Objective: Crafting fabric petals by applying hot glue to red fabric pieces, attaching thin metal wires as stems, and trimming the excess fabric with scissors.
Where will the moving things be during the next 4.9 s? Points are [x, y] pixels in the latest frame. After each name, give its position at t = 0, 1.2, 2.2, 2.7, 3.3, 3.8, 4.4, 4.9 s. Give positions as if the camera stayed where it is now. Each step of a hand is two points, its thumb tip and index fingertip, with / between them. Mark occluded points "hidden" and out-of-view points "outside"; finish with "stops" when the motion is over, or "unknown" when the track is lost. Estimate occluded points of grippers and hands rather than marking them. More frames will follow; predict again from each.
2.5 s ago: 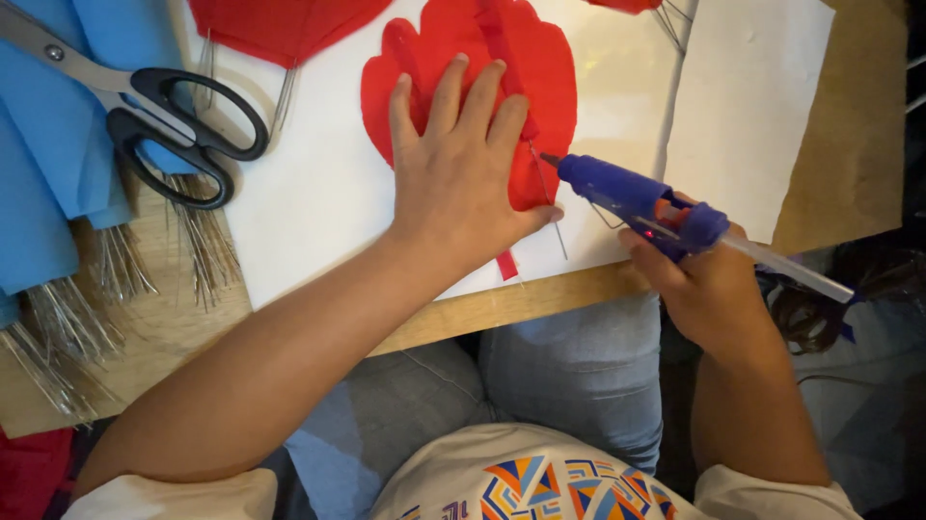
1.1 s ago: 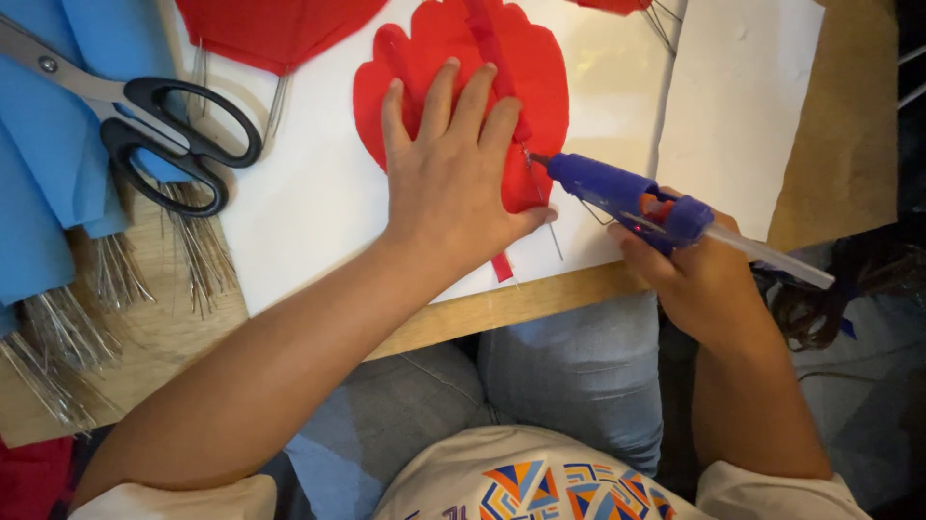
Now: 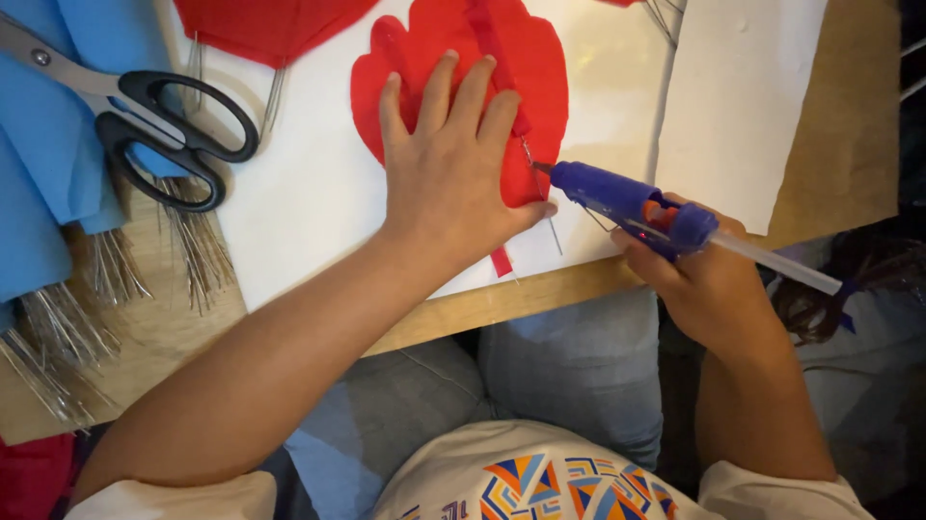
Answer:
blue hot glue gun: [637, 207] [722, 145] [720, 153] stops
narrow red fabric strip: [502, 75] [502, 75] [511, 114] [518, 129] [512, 129] [516, 132] [519, 124] [519, 124]
left hand: [549, 207]/[508, 101] [547, 212]/[505, 75] [547, 213]/[510, 76] [550, 210]/[509, 77] [548, 212]/[508, 78] [546, 213]/[511, 79] [544, 221]/[510, 65] [538, 254]/[541, 124]
right hand: [622, 235]/[634, 239] [713, 200]/[749, 154] [539, 164]/[557, 159] [552, 183]/[540, 186] [541, 231]/[539, 190] [560, 196]/[530, 145] [617, 206]/[565, 138] [630, 203]/[617, 112]

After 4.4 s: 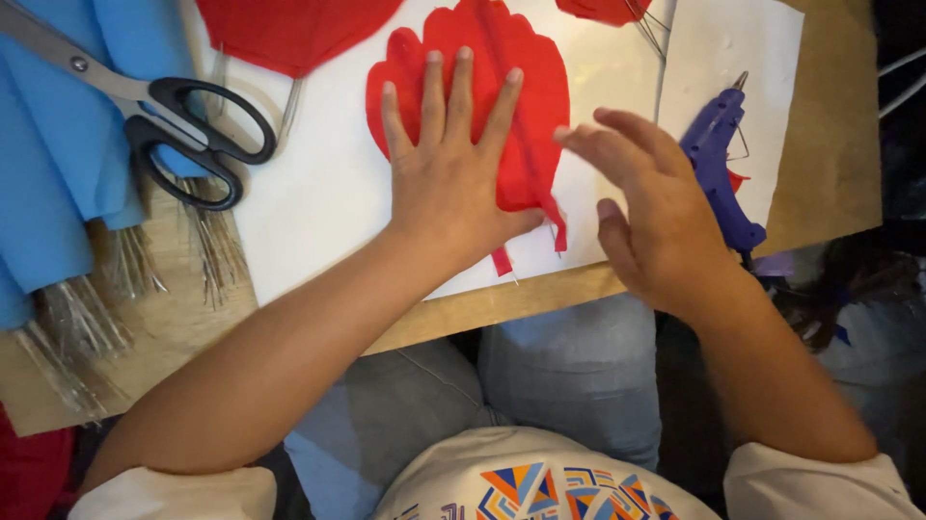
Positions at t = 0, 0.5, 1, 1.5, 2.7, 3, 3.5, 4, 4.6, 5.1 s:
blue hot glue gun: [710, 162] [710, 162] [710, 162] [710, 162] [710, 162] [710, 162] [710, 162] [710, 162] [710, 162] [735, 150]
narrow red fabric strip: [522, 133] [522, 133] [524, 120] [525, 136] [520, 130] [524, 141] [518, 108] [523, 97] stops
thin metal wire: [536, 182] [536, 182] [536, 182] [536, 182] [536, 182] [536, 182] [536, 182] [562, 175] [588, 165] [588, 165]
left hand: [545, 221]/[513, 75] [540, 251]/[542, 129] [533, 266]/[552, 152] [514, 113]/[521, 48] [504, 104]/[510, 101] [509, 123]/[524, 114] [531, 161]/[528, 167] [539, 192]/[539, 135] [561, 208]/[541, 133] [551, 210]/[538, 133]
right hand: [614, 204]/[565, 138] [626, 199]/[613, 113] [561, 237]/[568, 220] [555, 242]/[568, 221] [556, 228]/[591, 212] [581, 196]/[581, 197] [576, 122]/[570, 83] [588, 231]/[580, 217] [744, 221]/[774, 165] [725, 189]/[769, 165]

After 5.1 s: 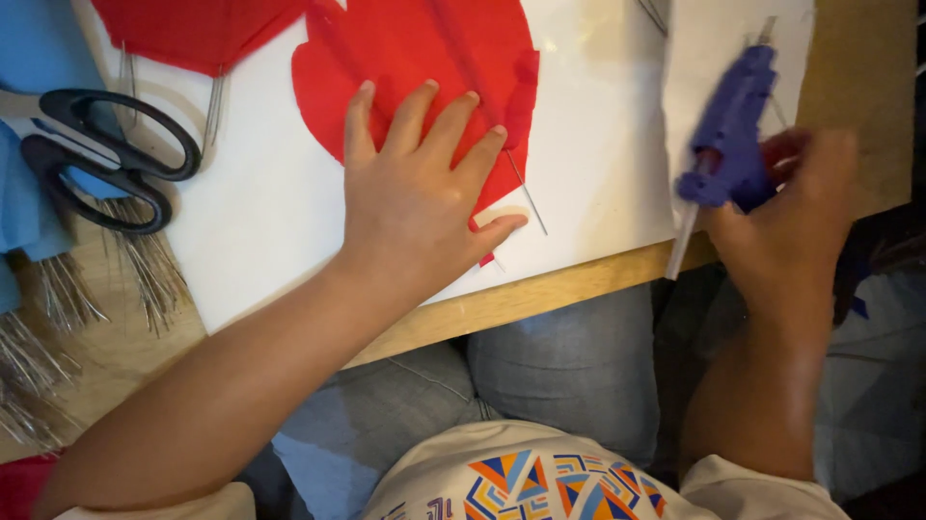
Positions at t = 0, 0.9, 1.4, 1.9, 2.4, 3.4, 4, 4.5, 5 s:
blue hot glue gun: [731, 140] [711, 141] [708, 138] [714, 149] [778, 168] [796, 217] [652, 214] [622, 219] [621, 217]
narrow red fabric strip: [475, 87] [482, 87] [494, 105] [488, 95] [461, 61] [470, 65] stops
left hand: [516, 218]/[493, 133] [505, 168]/[521, 174] [510, 179]/[524, 128] [503, 154]/[515, 181] [484, 110]/[477, 108] [532, 169]/[493, 138] [548, 196]/[495, 136] stops
right hand: [720, 183]/[771, 156] [707, 198]/[739, 152] [667, 181]/[737, 144] [657, 190]/[740, 152] [701, 212]/[783, 186] [759, 266]/[747, 210] [643, 243]/[629, 219] [609, 246]/[625, 248] [610, 243]/[621, 240]

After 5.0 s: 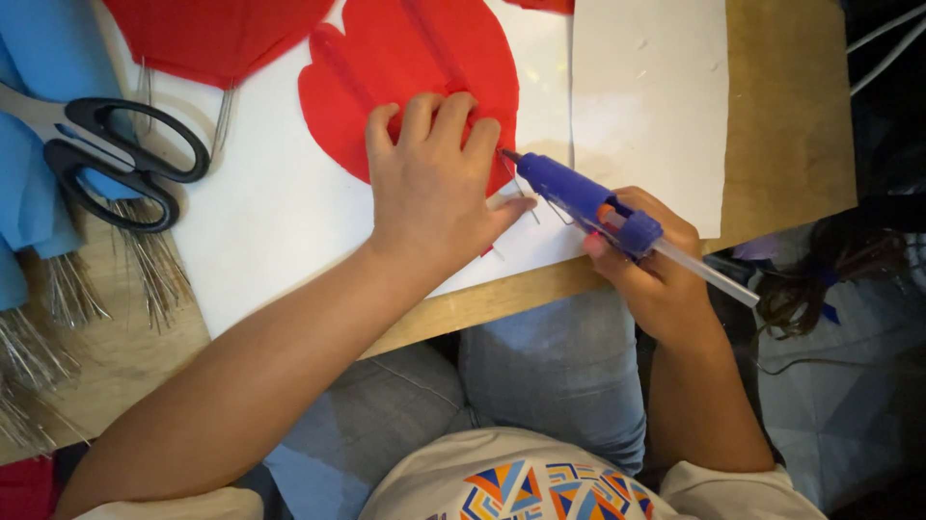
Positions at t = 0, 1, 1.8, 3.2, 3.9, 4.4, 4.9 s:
blue hot glue gun: [593, 208] [599, 203] [597, 197] [598, 200] [600, 208] [608, 206] [612, 210]
right hand: [586, 236]/[597, 235] [592, 232]/[593, 234] [591, 221]/[587, 219] [593, 227]/[601, 230] [596, 235]/[610, 240] [599, 234]/[617, 248] [601, 238]/[622, 251]

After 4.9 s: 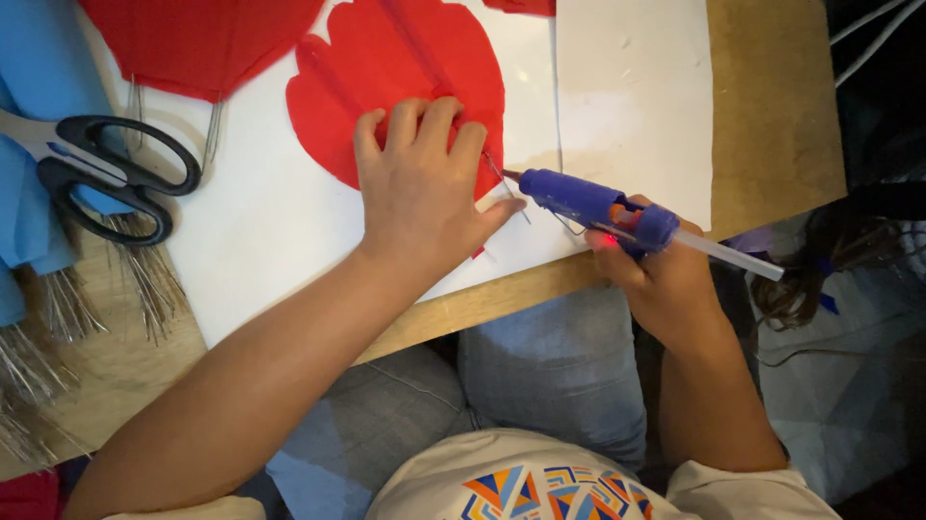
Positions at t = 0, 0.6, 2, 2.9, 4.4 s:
blue hot glue gun: [600, 207] [584, 198] [675, 150] [678, 163] [678, 163]
narrow red fabric strip: [443, 90] [443, 91] [457, 113] [446, 107] [446, 118]
left hand: [520, 201]/[469, 143] [520, 203]/[469, 143] [380, 107]/[409, 87] [440, 149]/[462, 159] [448, 152]/[458, 159]
right hand: [592, 234]/[613, 247] [581, 226]/[607, 235] [682, 181]/[690, 131] [520, 204]/[520, 204] [535, 210]/[486, 167]

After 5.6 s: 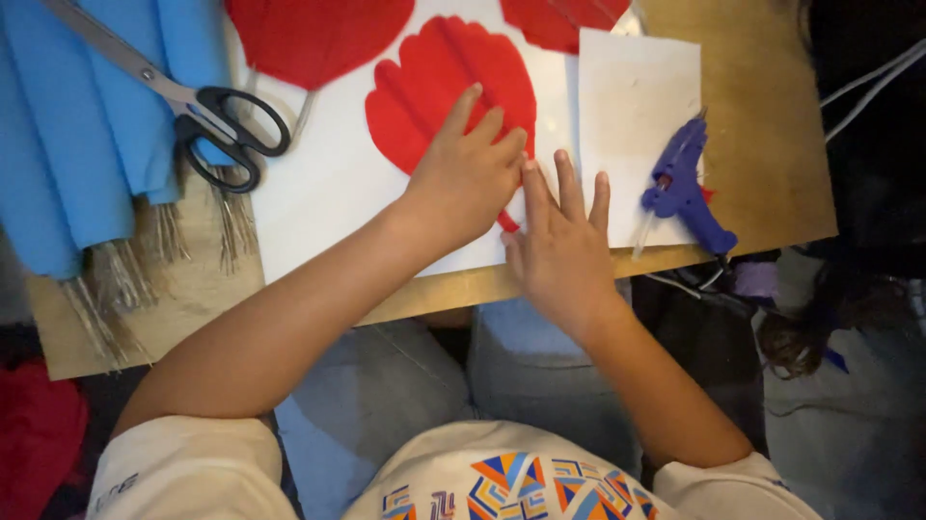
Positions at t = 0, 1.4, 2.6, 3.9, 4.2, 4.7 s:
blue hot glue gun: [681, 182] [842, 183] [679, 184] [752, 170] stops
red scalloped fabric petal: [451, 107] [451, 107] [515, 127] [530, 120] [511, 129] [493, 138]
white paper sheet: [639, 139] [717, 143] [660, 160] [742, 151] stops
left hand: [506, 169]/[517, 156] [724, 194]/[709, 156] [558, 232]/[548, 148] [534, 256]/[518, 170] [541, 237]/[539, 139] [562, 285]/[574, 175]
right hand: [517, 230]/[529, 166] [814, 225]/[901, 199] [707, 228]/[764, 185] [752, 201]/[853, 148] [523, 263]/[543, 177] [620, 189]/[632, 137]

